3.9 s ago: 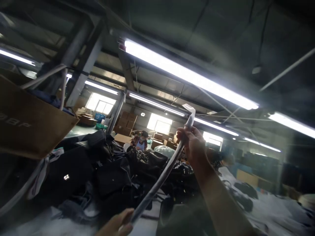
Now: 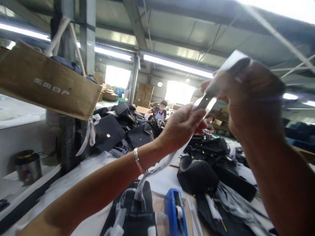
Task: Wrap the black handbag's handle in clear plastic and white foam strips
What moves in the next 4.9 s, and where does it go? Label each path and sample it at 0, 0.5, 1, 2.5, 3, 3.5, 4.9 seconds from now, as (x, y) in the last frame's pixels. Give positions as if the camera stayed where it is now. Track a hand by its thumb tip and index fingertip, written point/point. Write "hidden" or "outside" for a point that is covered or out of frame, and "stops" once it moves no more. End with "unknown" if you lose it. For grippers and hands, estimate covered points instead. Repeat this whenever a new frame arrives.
black bag strap in translucent white wrap: (197, 115) (168, 142) (163, 148) (155, 139) (180, 139) (191, 155) (180, 158)
left hand: (208, 110)/(211, 119) (183, 116)/(182, 124) unknown
right hand: (220, 73)/(218, 73) (203, 112)/(194, 117) (164, 145)/(161, 149) (143, 182)/(142, 183) (198, 144)/(178, 146) (200, 133)/(194, 136) (188, 157)/(184, 155)

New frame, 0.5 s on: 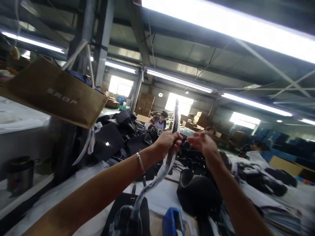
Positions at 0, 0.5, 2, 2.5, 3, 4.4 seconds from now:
black bag strap in translucent white wrap: (168, 157) (163, 163) (155, 153) (181, 154) (192, 171) (180, 175)
right hand: (202, 129)/(194, 132) (164, 160)/(161, 164) (140, 200)/(139, 201) (198, 160)/(178, 161) (200, 150)/(194, 152) (188, 174)/(184, 172)

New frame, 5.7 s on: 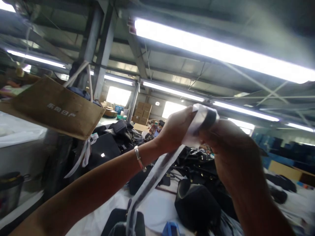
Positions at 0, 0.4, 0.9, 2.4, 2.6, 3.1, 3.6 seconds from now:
black bag strap in translucent white wrap: (180, 146) (181, 156) (182, 159) (177, 164) (189, 169) (199, 182) (202, 201)
left hand: (200, 118)/(202, 123) (202, 130)/(206, 134) (206, 128)/(209, 137) (178, 160)/(186, 156) (180, 173)/(193, 155) (197, 177)/(200, 169) (195, 209)/(208, 194)
right hand: (202, 131)/(206, 126) (211, 121)/(213, 123) (211, 123)/(213, 126) (199, 168)/(193, 161) (191, 171)/(189, 162) (204, 185)/(210, 183) (203, 208)/(202, 189)

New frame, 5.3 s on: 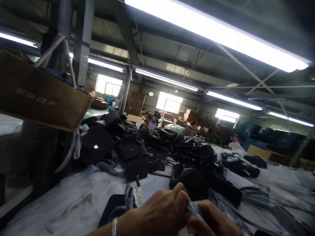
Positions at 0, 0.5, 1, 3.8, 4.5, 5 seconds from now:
black bag strap in translucent white wrap: (193, 211) (187, 213) (185, 205) (177, 228) (184, 224) (174, 216)
left hand: (189, 216)/(187, 209) (179, 217)/(181, 214) (185, 207)/(183, 213) (171, 235)/(173, 223) (176, 235)/(175, 230) (170, 216)/(171, 223)

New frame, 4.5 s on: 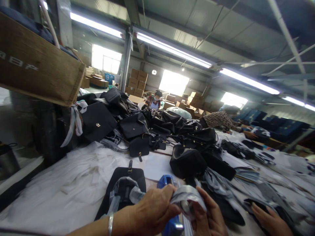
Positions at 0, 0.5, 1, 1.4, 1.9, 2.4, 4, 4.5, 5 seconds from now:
black bag strap in translucent white wrap: (187, 198) (178, 192) (174, 199) (177, 195) (176, 204) (166, 196) (150, 178) (150, 175) (147, 173)
left hand: (181, 209)/(178, 203) (175, 192)/(174, 197) (169, 205)/(166, 198) (175, 198)/(175, 197) (169, 214)/(168, 203) (161, 204)/(161, 198) (152, 179)/(157, 183) (151, 169)/(154, 175) (145, 182)/(149, 185)

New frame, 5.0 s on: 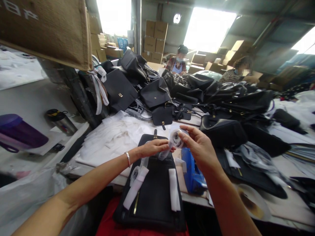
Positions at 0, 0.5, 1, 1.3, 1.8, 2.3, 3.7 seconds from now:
black bag strap in translucent white wrap: (174, 139) (175, 138) (173, 137) (171, 137) (168, 138) (175, 147) (169, 148)
left hand: (172, 147)/(176, 149) (173, 148)/(174, 151) (166, 155)/(170, 151) (170, 143)/(172, 135) (167, 139)/(171, 144) (172, 147)/(178, 141) (168, 149)/(170, 152)
right hand: (180, 132)/(180, 127) (178, 134)/(179, 128) (176, 136)/(179, 130) (175, 136)/(179, 129) (170, 142)/(176, 136) (173, 142)/(174, 142) (177, 149)/(170, 145)

